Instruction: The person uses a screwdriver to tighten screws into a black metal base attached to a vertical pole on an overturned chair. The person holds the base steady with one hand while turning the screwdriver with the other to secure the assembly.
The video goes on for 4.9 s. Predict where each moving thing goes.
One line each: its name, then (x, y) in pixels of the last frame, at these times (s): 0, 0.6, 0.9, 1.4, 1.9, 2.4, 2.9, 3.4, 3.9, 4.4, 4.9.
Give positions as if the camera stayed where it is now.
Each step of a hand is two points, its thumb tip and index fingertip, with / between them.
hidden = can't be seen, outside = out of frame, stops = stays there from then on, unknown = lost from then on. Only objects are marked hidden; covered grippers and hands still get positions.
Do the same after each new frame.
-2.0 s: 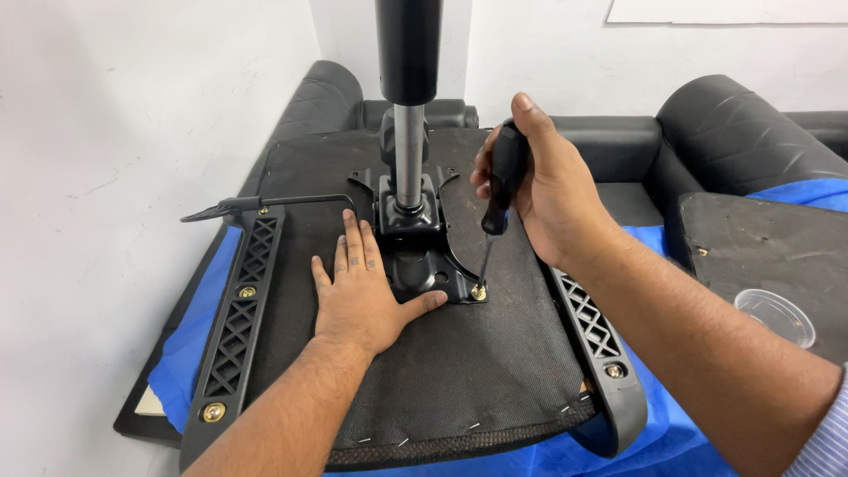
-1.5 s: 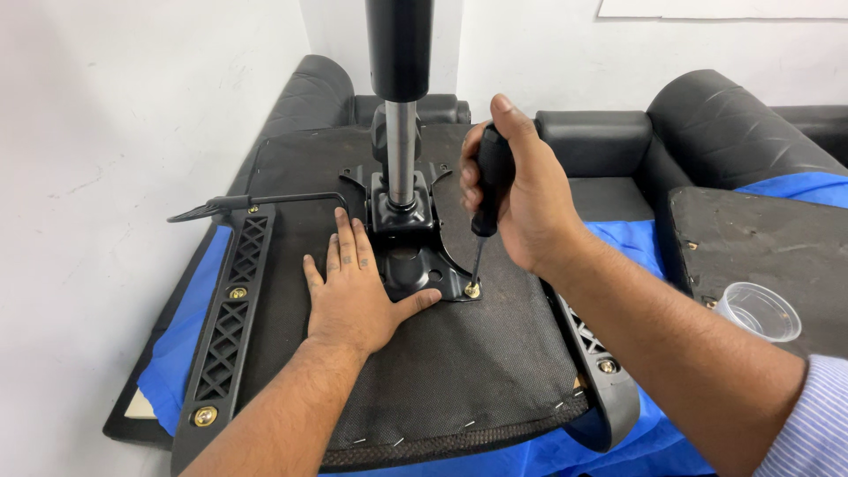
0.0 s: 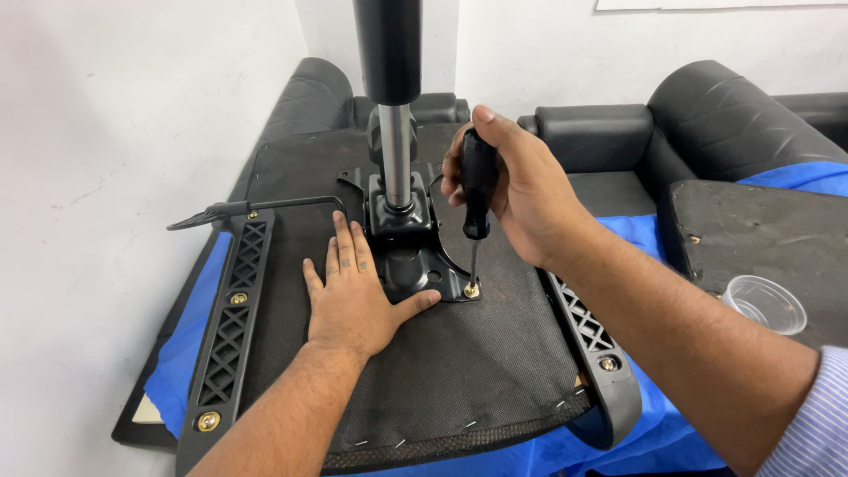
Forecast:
right hand: (483, 109)/(456, 157) (485, 114)/(457, 161) (469, 113)/(446, 159) (481, 113)/(451, 161) (497, 100)/(462, 145) (500, 102)/(468, 152) (504, 100)/(465, 154) (495, 104)/(466, 154) stops

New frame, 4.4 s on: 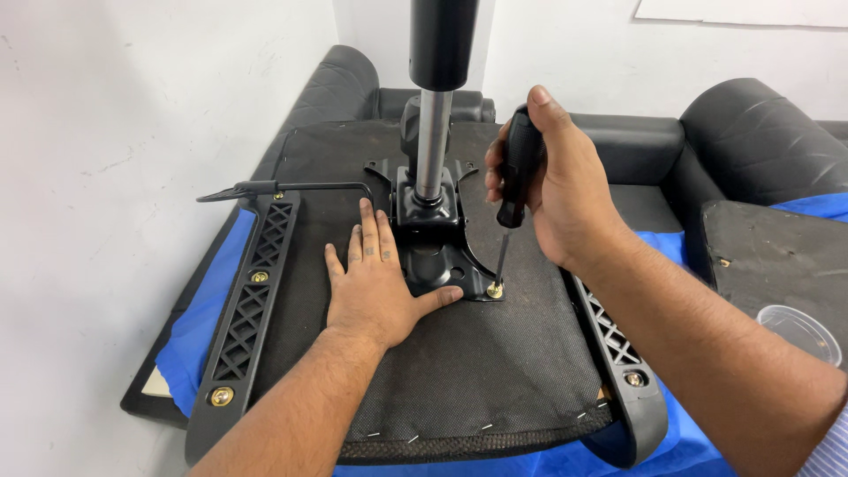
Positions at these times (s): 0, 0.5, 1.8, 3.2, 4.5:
right hand: (546, 94)/(508, 138) (551, 97)/(503, 146) (565, 93)/(513, 149) (574, 95)/(513, 164) (587, 95)/(519, 157)

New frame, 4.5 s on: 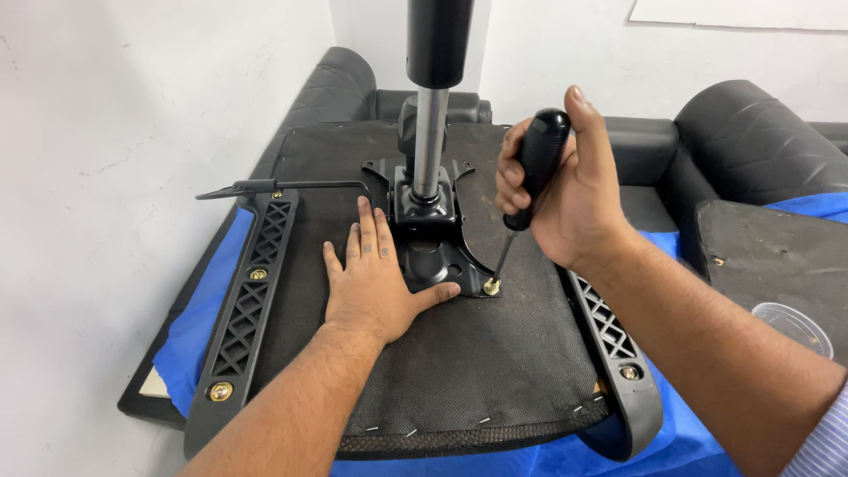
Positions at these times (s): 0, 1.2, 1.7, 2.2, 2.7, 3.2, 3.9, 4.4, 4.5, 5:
black-handled screwdriver: (525, 193) (522, 187) (522, 189) (531, 192) (527, 187) (533, 195) (541, 192) (545, 193) (546, 189) (540, 187)
right hand: (582, 92)/(516, 154) (567, 84)/(516, 134) (562, 91)/(511, 139) (575, 96)/(526, 152) (573, 81)/(522, 127) (579, 104)/(533, 143) (588, 99)/(547, 134) (596, 100)/(565, 131) (602, 102)/(556, 130) (613, 96)/(552, 126)

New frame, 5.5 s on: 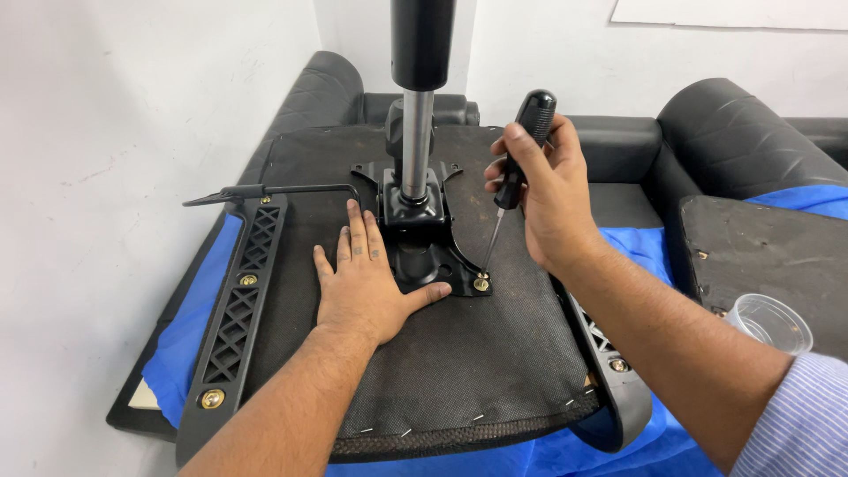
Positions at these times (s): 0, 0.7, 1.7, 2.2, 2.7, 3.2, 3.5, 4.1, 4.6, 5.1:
black-handled screwdriver: (514, 179) (508, 177) (509, 175) (510, 174) (510, 180) (516, 185) (511, 210) (514, 230) stops
right hand: (514, 129)/(521, 126) (494, 165)/(504, 146) (497, 189)/(495, 169) (502, 185)/(497, 172) (507, 186)/(499, 176) (526, 183)/(513, 172) (505, 203)/(506, 194) (479, 293)/(501, 272) (495, 273)/(495, 268) (501, 284)/(501, 274)

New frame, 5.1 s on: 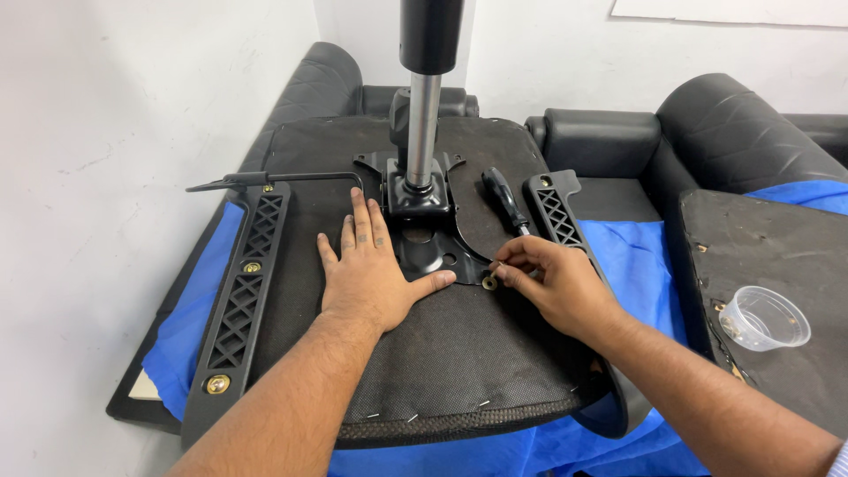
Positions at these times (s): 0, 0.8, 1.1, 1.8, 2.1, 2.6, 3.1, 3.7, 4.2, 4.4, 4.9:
brass screw: (494, 269) hidden hidden (515, 269) hidden hidden hidden hidden hidden hidden hidden
right hand: (501, 272)/(501, 263) (490, 287)/(486, 269) (490, 291)/(488, 273) (513, 272)/(509, 263) (510, 288)/(504, 273) (505, 296)/(495, 269) (502, 290)/(494, 272) (508, 290)/(501, 277) (509, 296)/(511, 285) (508, 297)/(510, 285) (490, 266)/(488, 271)

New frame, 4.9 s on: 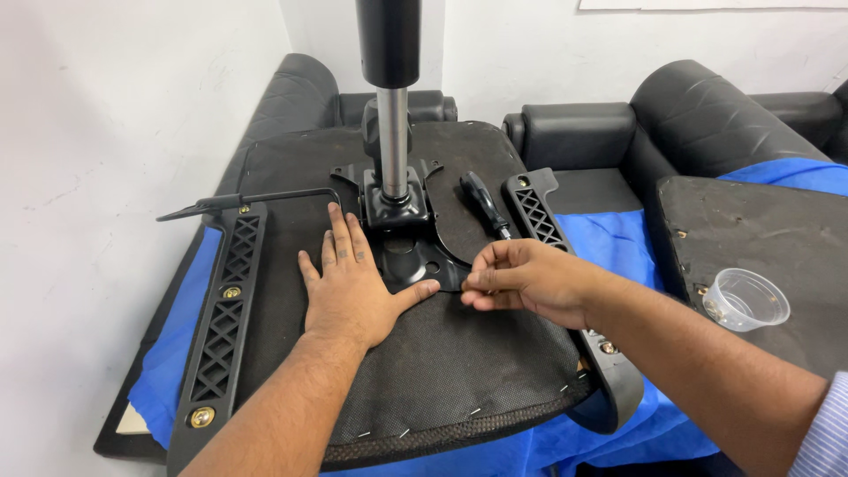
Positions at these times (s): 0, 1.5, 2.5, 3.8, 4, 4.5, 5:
brass screw: hidden hidden (434, 263) (294, 269) (365, 271) (424, 260) hidden
left hand: (439, 288)/(346, 216) (436, 290)/(346, 216) (439, 292)/(347, 216) (297, 270)/(296, 266) (367, 278)/(360, 272) (426, 266)/(422, 262) (429, 266)/(421, 265)
right hand: (473, 274)/(472, 279) (452, 271)/(447, 227) (453, 262)/(457, 255) (445, 258)/(450, 251) (446, 257)/(452, 249) (446, 258)/(449, 241) (426, 256)/(433, 256)

